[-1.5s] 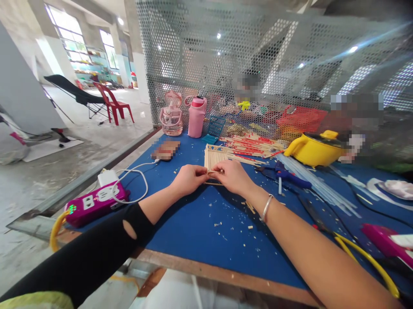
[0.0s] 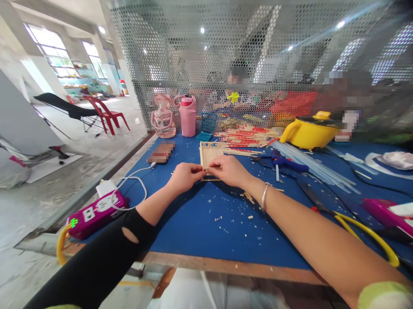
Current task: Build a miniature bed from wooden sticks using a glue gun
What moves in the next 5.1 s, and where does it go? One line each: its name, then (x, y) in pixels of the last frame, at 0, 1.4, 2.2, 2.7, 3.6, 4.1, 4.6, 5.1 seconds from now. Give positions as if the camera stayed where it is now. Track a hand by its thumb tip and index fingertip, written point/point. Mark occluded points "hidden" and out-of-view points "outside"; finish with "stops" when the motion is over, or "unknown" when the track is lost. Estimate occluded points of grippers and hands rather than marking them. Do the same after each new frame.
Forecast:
right hand: (208, 169)/(209, 173) (264, 207)/(260, 211) (210, 167)/(209, 168) (209, 166)/(212, 172) (206, 171)/(209, 175) (206, 170)/(205, 172) (218, 171)/(208, 170) (212, 163)/(210, 165)

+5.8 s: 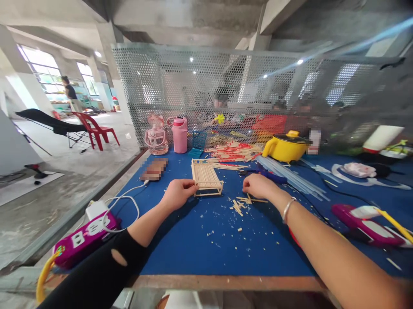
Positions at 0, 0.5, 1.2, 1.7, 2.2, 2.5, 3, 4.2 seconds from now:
miniature wooden stick bed: (206, 177) (233, 180) (231, 189) (227, 189) (227, 189) (225, 189) (227, 191) (214, 178)
left hand: (201, 187)/(201, 189) (224, 182)/(221, 184) (229, 190)/(226, 193) (227, 193)/(227, 186) (224, 187)/(225, 190) (223, 188)/(225, 191) (219, 193)/(222, 195) (208, 178)/(208, 177)
right hand: (243, 187)/(245, 189) (269, 176)/(270, 166) (234, 189)/(224, 186) (233, 188)/(224, 183) (228, 186)/(222, 185) (224, 185)/(219, 186) (234, 183)/(229, 181) (242, 206)/(242, 208)

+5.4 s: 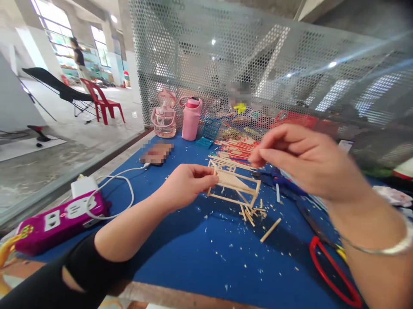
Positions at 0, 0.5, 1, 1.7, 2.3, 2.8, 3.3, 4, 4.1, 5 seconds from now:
miniature wooden stick bed: (232, 182) (227, 178) (229, 180) (234, 191) (233, 190) (232, 185) stops
left hand: (221, 178)/(220, 184) (219, 177)/(216, 180) (219, 178)/(219, 182) (220, 180)/(224, 185) (219, 177)/(222, 184) (218, 174)/(214, 185) (216, 173)/(218, 181) (213, 172)/(214, 179) (214, 171)/(215, 177) (214, 170)/(216, 174)

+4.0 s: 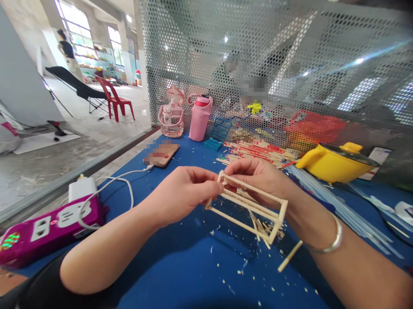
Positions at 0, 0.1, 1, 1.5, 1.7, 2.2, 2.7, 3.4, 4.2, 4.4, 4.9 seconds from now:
miniature wooden stick bed: (247, 203) (247, 202) (246, 205) (250, 206) (249, 205) (232, 219) (233, 196) (232, 189) (220, 143) (224, 134) (238, 146)
left hand: (224, 185)/(224, 193) (225, 184)/(225, 191) (225, 183)/(226, 187) (229, 187)/(230, 186) (228, 192)/(227, 193) (210, 241)/(208, 238) (213, 227)/(214, 225) (218, 214)/(216, 209) (214, 163)/(204, 159) (214, 160)/(203, 157) (226, 168)/(216, 165)
right hand: (226, 179)/(224, 176) (226, 178)/(225, 176) (231, 179)/(230, 170) (233, 178)/(231, 171) (249, 171)/(248, 174) (250, 192)/(247, 195) (255, 191)/(250, 194) (251, 181)/(242, 171) (228, 225)/(232, 197) (154, 257)/(162, 207) (219, 196)/(230, 182)

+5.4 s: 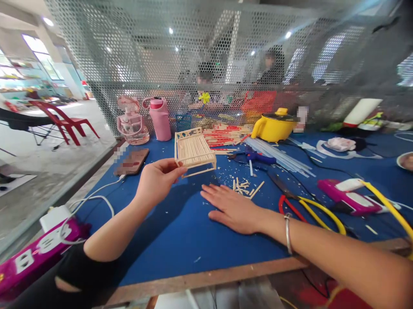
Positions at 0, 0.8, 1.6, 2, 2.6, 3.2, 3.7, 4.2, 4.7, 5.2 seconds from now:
miniature wooden stick bed: (194, 151) (197, 158) (204, 176) stops
left hand: (189, 168)/(184, 168) (189, 178)/(190, 174) (197, 191)/(197, 191) (196, 191)/(196, 192) (197, 191)/(196, 191) (194, 195)/(180, 174) (355, 247)/(310, 196) (356, 269)/(314, 189) (180, 183)/(185, 175) (193, 197)/(188, 181)
right hand: (207, 218)/(199, 195) (223, 187)/(214, 182) (201, 158)/(190, 162) (225, 160)/(218, 162) (195, 165)/(193, 169) (238, 173)/(227, 162) unknown

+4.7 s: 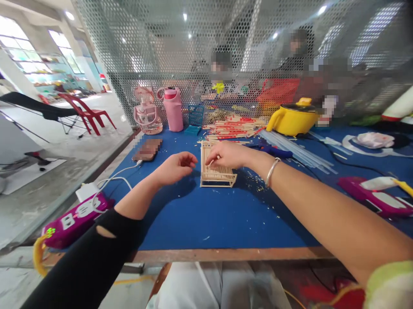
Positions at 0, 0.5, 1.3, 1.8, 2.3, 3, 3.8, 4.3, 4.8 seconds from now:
tiny wooden stick piece: hidden hidden (210, 193) (205, 180) (204, 178) (205, 177) (204, 176) (204, 176) hidden
left hand: (193, 171)/(198, 164) (205, 185)/(201, 170) (213, 192)/(210, 200) (205, 187)/(205, 175) (206, 183)/(207, 179) (205, 180)/(208, 180) (206, 180)/(207, 184) (205, 179)/(207, 182) (206, 178)/(207, 180)
right hand: (213, 166)/(206, 167) (216, 163)/(215, 164) (212, 195)/(212, 196) (210, 177)/(211, 179) (208, 178)/(206, 180) (218, 175)/(209, 171) (209, 175)/(207, 170) (208, 175)/(208, 171) (219, 167)/(216, 166)

